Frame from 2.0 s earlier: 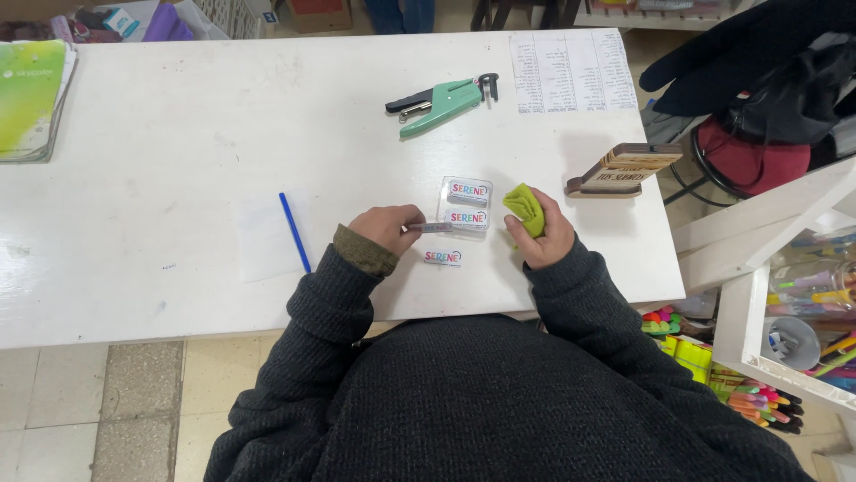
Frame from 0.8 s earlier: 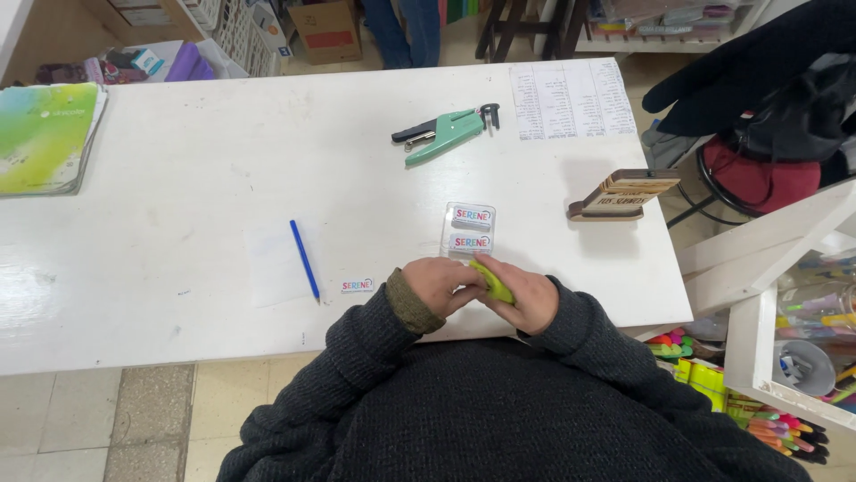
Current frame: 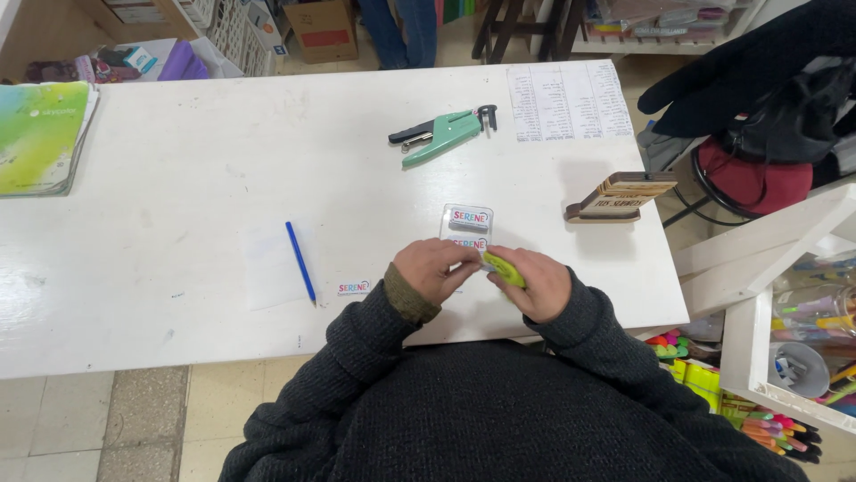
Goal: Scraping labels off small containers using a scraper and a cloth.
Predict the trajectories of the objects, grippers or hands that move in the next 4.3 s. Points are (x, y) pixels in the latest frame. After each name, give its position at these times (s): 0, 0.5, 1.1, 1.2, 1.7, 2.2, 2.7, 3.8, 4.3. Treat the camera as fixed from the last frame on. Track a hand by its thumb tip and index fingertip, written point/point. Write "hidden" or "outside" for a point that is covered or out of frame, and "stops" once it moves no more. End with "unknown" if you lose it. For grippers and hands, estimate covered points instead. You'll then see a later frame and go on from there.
lime green cloth: (504, 269) (527, 234) (525, 238) (526, 238) (524, 239) (526, 240) (529, 245) (522, 239) (522, 236)
small SERENE label: (473, 261) (465, 213) (467, 216) (467, 216) (467, 216) (467, 216) (467, 216) hidden hidden
small SERENE label: (444, 282) (444, 282) (444, 282) (444, 282) (444, 282) (447, 290) (458, 283) (443, 229) (461, 241)
left hand: (476, 269)/(475, 262) (452, 207)/(446, 204) (447, 219)/(438, 225) (445, 255)/(434, 249) (434, 286)/(432, 271) (431, 291)/(425, 282) (443, 280)/(447, 275) (427, 231)/(428, 221) (447, 235)/(451, 232)
right hand: (492, 280)/(491, 246) (514, 240)/(525, 213) (513, 244)/(522, 218) (515, 244)/(524, 217) (512, 246)/(521, 219) (513, 247)/(524, 220) (516, 257)/(536, 213) (512, 242)/(519, 222) (515, 241)/(520, 222)

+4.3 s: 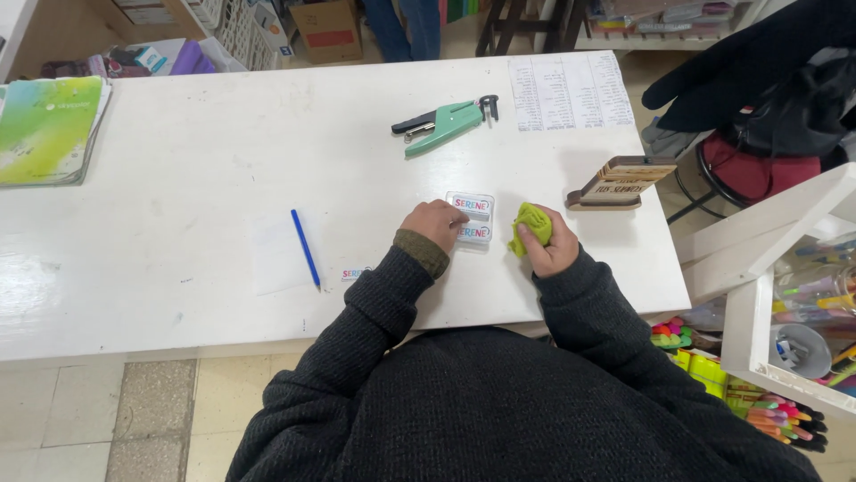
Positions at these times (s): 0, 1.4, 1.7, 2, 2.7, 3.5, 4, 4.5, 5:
lime green cloth: (531, 225) (434, 267) (427, 275) (460, 270) (543, 242) (527, 201) (504, 278) (560, 304) (567, 329)
clear plastic label tray: (471, 220) (471, 220) (471, 220) (471, 220) (471, 220) (456, 198) (551, 216) (636, 244) (645, 256)
small SERENE label: (354, 274) (400, 278) (397, 279) (431, 270) (480, 203) hidden hidden hidden hidden
left hand: (457, 223)/(461, 220) (396, 280)/(396, 270) (402, 280)/(403, 273) (428, 271)/(428, 266) (471, 204)/(462, 196) (450, 231)/(434, 159) (538, 249)/(535, 180) (625, 277)/(617, 209) (644, 290)/(624, 215)
right hand: (524, 229)/(529, 212) (422, 279)/(420, 256) (418, 293)/(411, 259) (449, 281)/(446, 257) (534, 245)/(540, 224) (516, 226)/(527, 208) (531, 310)/(508, 294) (585, 331)/(560, 311) (569, 341)/(558, 320)

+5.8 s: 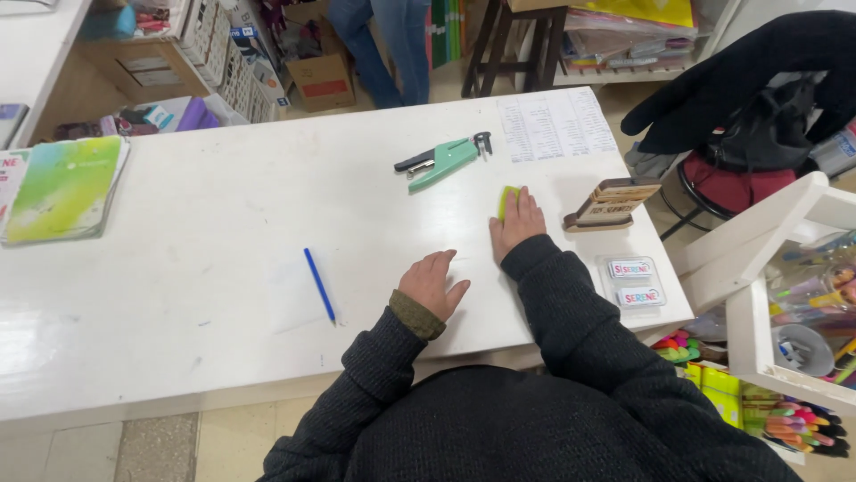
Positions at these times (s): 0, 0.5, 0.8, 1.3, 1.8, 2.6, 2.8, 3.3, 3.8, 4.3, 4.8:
lime green cloth: (508, 201) (420, 247) (474, 230) (480, 208) (480, 208) (470, 241) (478, 256) (506, 277) (590, 323) (691, 347) (681, 363)
mint green stapler: (439, 162) (439, 162) (439, 162) (447, 161) (420, 142) (407, 161) stops
small SERENE label: hidden hidden hidden hidden (464, 141) (477, 206) (481, 225) (492, 277) (578, 314) (655, 284) (652, 287)
left hand: (465, 284)/(448, 252) (411, 283)/(408, 267) (424, 259)/(422, 247) (459, 180)/(445, 142) (431, 158)/(413, 131) (458, 202)/(451, 189) (459, 216)/(452, 209) (497, 266)/(498, 258) (574, 304)/(576, 298) (647, 287)/(648, 276) (647, 282)/(639, 281)
right hand: (490, 220)/(512, 190) (426, 266)/(417, 239) (470, 248)/(477, 223) (485, 183)/(489, 178) (487, 145)/(490, 133) (451, 257)/(452, 220) (456, 273)/(456, 234) (516, 276)/(529, 239) (575, 331)/(585, 316) (684, 360)/(691, 336) (677, 378)/(679, 346)

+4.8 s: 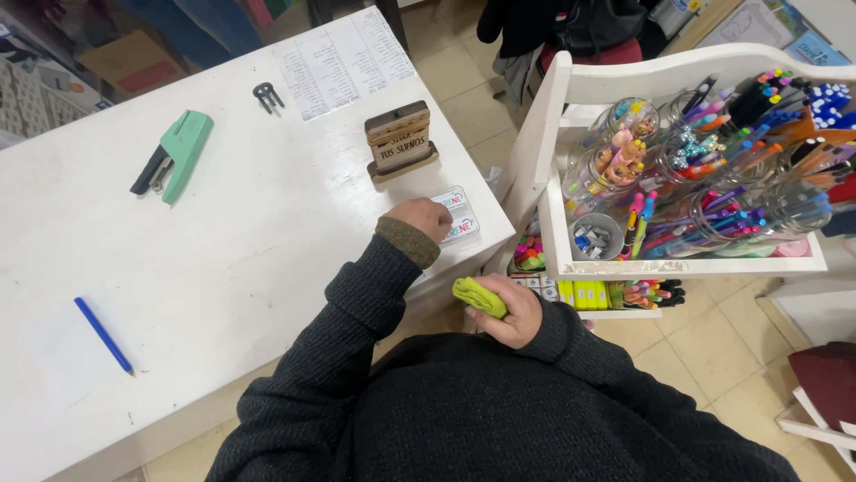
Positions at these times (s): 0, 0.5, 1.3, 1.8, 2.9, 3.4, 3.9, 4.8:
lime green cloth: (479, 297) (330, 254) (203, 228) (220, 159) (293, 251) (285, 289) (285, 289) (356, 206)
blue pen: (104, 336) (104, 336) (128, 333) (153, 320) (229, 256) (256, 242) (199, 259) (278, 186)
small clear plastic bag: (78, 355) (78, 355) hidden hidden hidden (157, 340) (185, 275) (244, 202)
left hand: (446, 223)/(445, 224) (316, 232)/(319, 228) (106, 281)/(84, 293) (123, 290)/(116, 287) (218, 226)/(225, 217) (136, 343)/(129, 318) (215, 279)/(185, 243) (308, 224)/(295, 186)
right hand: (475, 314)/(471, 283) (331, 290)/(326, 238) (204, 260)/(209, 214) (231, 178)/(230, 157) (314, 277)/(300, 254) (254, 258)/(290, 252) (209, 290)/(240, 280) (340, 238)/(342, 219)

